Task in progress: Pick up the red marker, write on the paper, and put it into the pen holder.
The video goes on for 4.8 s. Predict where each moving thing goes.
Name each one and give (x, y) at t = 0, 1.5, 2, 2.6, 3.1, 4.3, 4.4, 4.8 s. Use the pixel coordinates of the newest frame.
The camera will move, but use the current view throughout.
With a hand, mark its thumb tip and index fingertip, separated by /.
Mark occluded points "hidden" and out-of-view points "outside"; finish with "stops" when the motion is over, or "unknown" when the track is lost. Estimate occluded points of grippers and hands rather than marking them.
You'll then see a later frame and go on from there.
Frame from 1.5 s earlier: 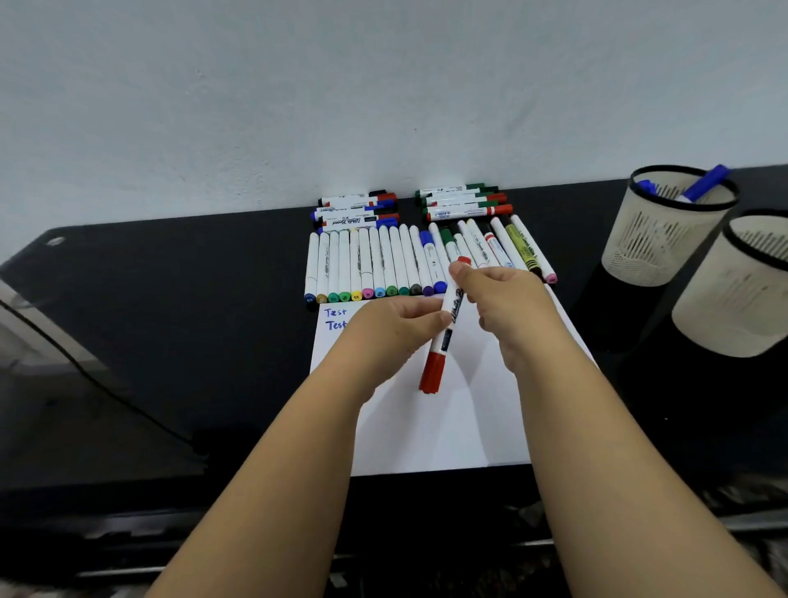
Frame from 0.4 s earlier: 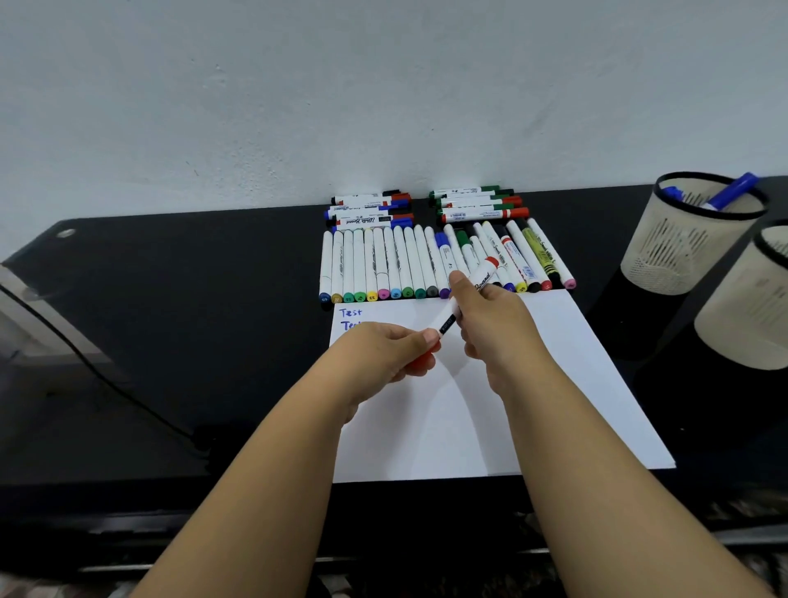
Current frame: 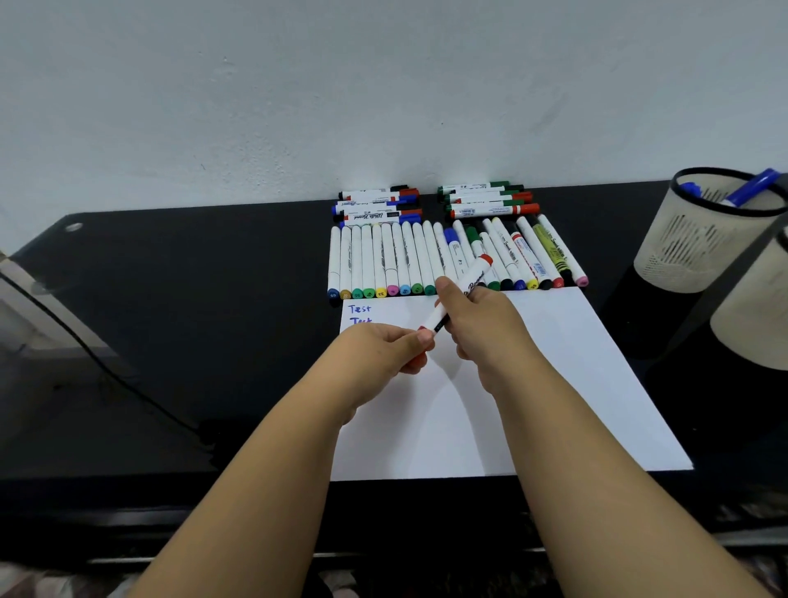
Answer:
red-capped white marker with black lettering: (445, 311) (389, 312) (432, 291) (421, 280) (400, 301) stops
red marker cap: (414, 358) (366, 350) (339, 368) (302, 314) (297, 309) (308, 310) stops
left hand: (431, 323)/(435, 340) (366, 322)/(375, 351) (342, 347)/(354, 367) (308, 301)/(310, 316) (303, 302)/(305, 300) (312, 303)/(314, 302) stops
right hand: (440, 273)/(440, 308) (386, 281)/(379, 307) (431, 266)/(423, 293) (388, 272)/(388, 284) (376, 291)/(389, 307) (381, 298)/(394, 311) (382, 301)/(394, 313) (388, 301)/(398, 310)

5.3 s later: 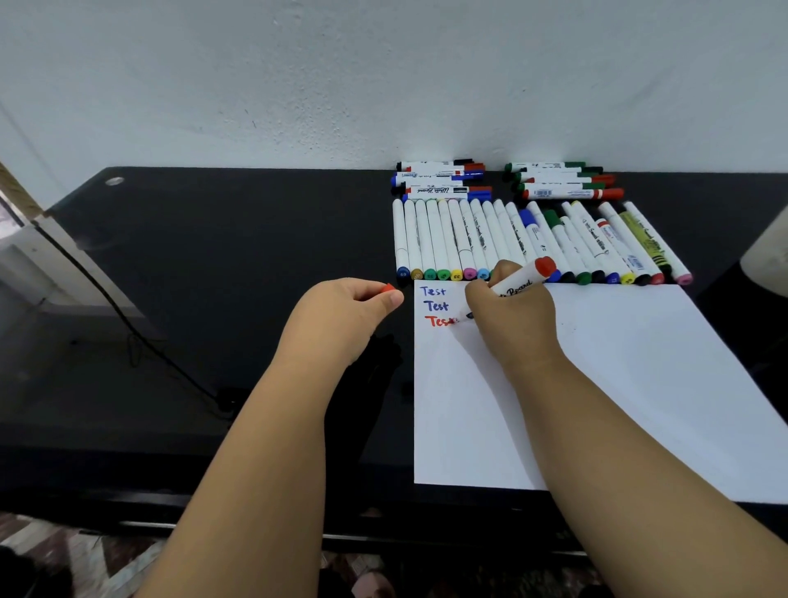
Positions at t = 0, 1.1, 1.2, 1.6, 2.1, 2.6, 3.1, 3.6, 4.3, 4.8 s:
red-capped white marker with black lettering: (501, 290) (507, 260) (503, 260) (515, 267) (509, 282) (501, 278) (557, 265) (671, 228) outside outside
red marker cap: (387, 290) (443, 287) (447, 286) (459, 287) (452, 293) (447, 287) (491, 275) (592, 223) outside outside
left hand: (398, 284)/(392, 281) (459, 284)/(458, 281) (457, 281)/(461, 281) (471, 288)/(476, 276) (458, 285)/(465, 278) (447, 283)/(464, 281) (502, 274)/(496, 255) (601, 215)/(599, 200) (604, 246)/(573, 211) (590, 246)/(564, 215)
right hand: (479, 282)/(499, 297) (467, 241)/(500, 264) (464, 242)/(490, 260) (515, 246)/(508, 265) (503, 268)/(507, 278) (495, 263)/(501, 278) (557, 257)/(572, 243) (685, 234)/(677, 203) outside outside

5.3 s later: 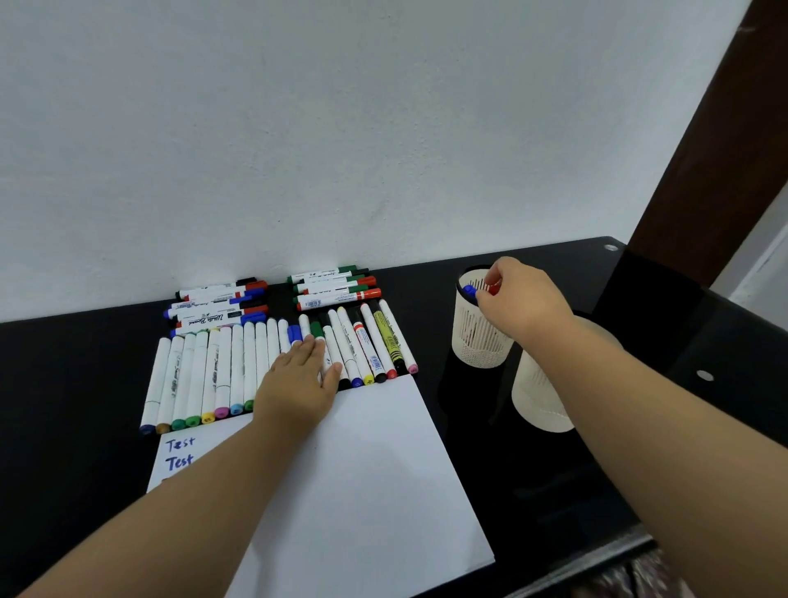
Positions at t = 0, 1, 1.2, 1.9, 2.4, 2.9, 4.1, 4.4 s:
red whiteboard marker labelled 500: (339, 298) (339, 298) (338, 299) (333, 303) (334, 277) (332, 343) (273, 441) (263, 447)
red marker cap: (372, 293) (372, 293) hidden hidden hidden (320, 393) (250, 490) (242, 492)
left hand: (334, 359)/(316, 330) (322, 349)/(310, 319) (324, 351)/(312, 318) (326, 352)/(313, 319) (322, 352)/(309, 319) (293, 402)/(314, 411) (222, 515)/(232, 524) (205, 522)/(218, 527)
right hand: (484, 287)/(488, 278) (370, 290)/(371, 284) (360, 291)/(347, 281) (348, 292)/(337, 291) (339, 286)/(334, 271) (318, 353)/(315, 343) (238, 431)/(235, 472) (228, 434)/(220, 478)

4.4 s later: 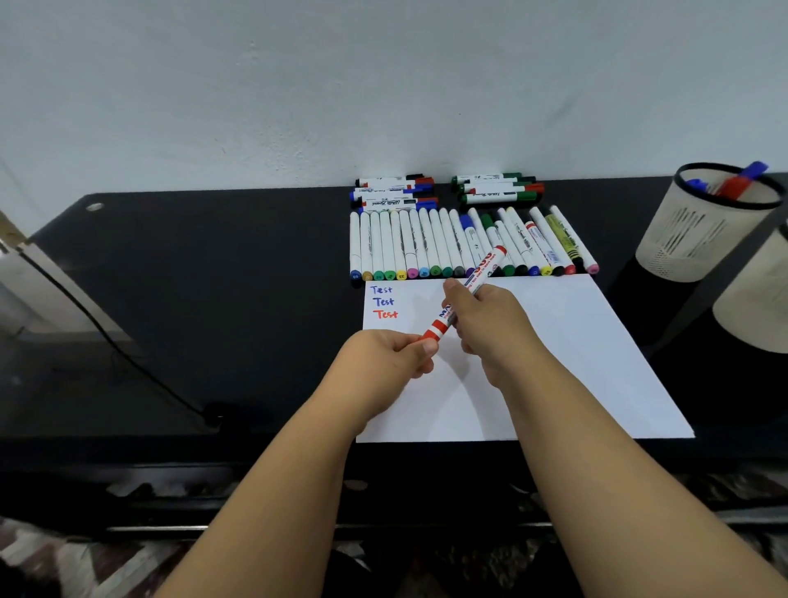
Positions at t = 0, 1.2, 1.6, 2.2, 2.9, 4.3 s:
red whiteboard marker labelled 500: (461, 300) (440, 286) (429, 290) (430, 294) (439, 291) (468, 270)
red marker cap: (428, 339) (341, 301) (343, 302) (345, 302) (347, 305) (387, 313)
left hand: (435, 333)/(434, 345) (348, 295)/(341, 283) (350, 296)/(342, 284) (352, 298)/(344, 285) (355, 299)/(347, 286) (400, 317)/(390, 290)
right hand: (449, 273)/(442, 305) (406, 279)/(410, 282) (395, 284)/(401, 300) (396, 289)/(406, 308) (410, 282)/(418, 302) (430, 265)/(437, 279)

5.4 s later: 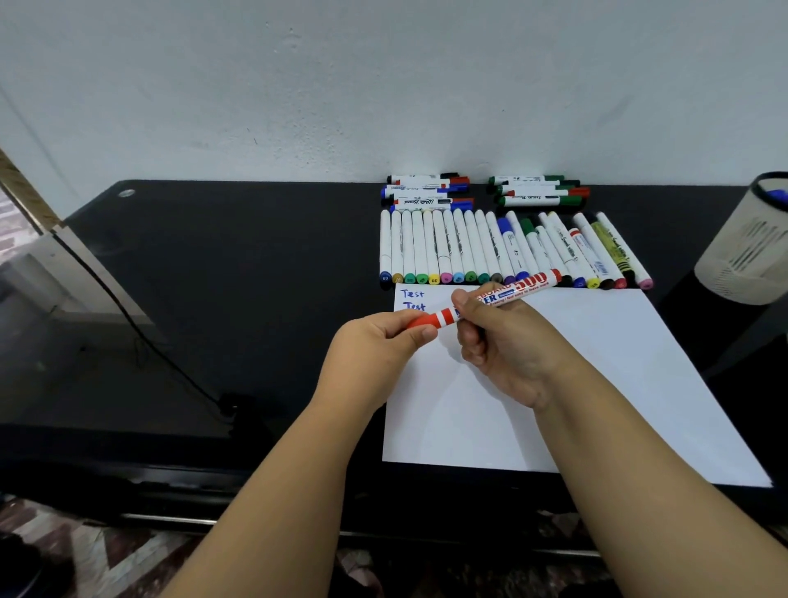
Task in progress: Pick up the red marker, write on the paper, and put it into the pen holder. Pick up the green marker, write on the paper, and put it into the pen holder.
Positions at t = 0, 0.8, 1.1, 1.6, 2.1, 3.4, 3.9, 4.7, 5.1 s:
red whiteboard marker labelled 500: (485, 300) (544, 304) (659, 248) outside outside outside outside outside outside
red marker cap: (425, 323) (472, 307) (609, 235) outside outside outside outside outside outside
left hand: (429, 322)/(427, 308) (481, 304)/(467, 277) (607, 253)/(592, 212) (594, 252)/(566, 228) (573, 263)/(550, 230) (573, 262)/(550, 229) (577, 255)/(557, 223) (559, 251)/(555, 218) (569, 249)/(554, 220)
right hand: (448, 294)/(456, 314) (558, 301)/(545, 279) (682, 253)/(661, 227) outside outside outside (766, 159)/(756, 153) (571, 202)/(549, 187) (559, 200)/(547, 198)

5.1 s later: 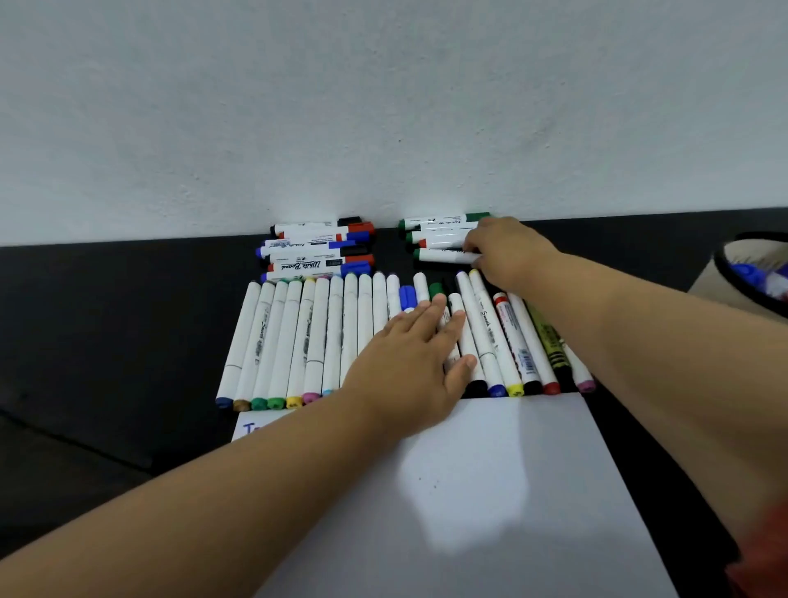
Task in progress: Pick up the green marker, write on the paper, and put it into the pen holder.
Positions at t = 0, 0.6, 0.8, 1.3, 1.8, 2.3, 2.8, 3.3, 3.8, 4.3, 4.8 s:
green-capped white marker: (459, 256) (504, 267) (528, 312) (466, 531) (395, 546) (374, 547) (347, 554) (320, 553) (296, 546) (357, 503) (314, 539)
green marker cap: hidden hidden (523, 376) (428, 597) (354, 581) (322, 587) outside outside outside outside (147, 504)
left hand: (473, 355)/(464, 292) (483, 350)/(468, 296) (507, 429)/(490, 363) outside outside/(363, 561) outside outside outside outside outside (125, 522)/(157, 512)
right hand: (481, 251)/(468, 245) (510, 273)/(507, 257) (517, 315)/(518, 301) (444, 528)/(436, 519) (379, 493)/(367, 543) (350, 480)/(352, 538) (323, 480)/(318, 538) (316, 479)/(305, 532) (313, 476)/(298, 517) (327, 450)/(335, 515) (271, 495)/(283, 549)

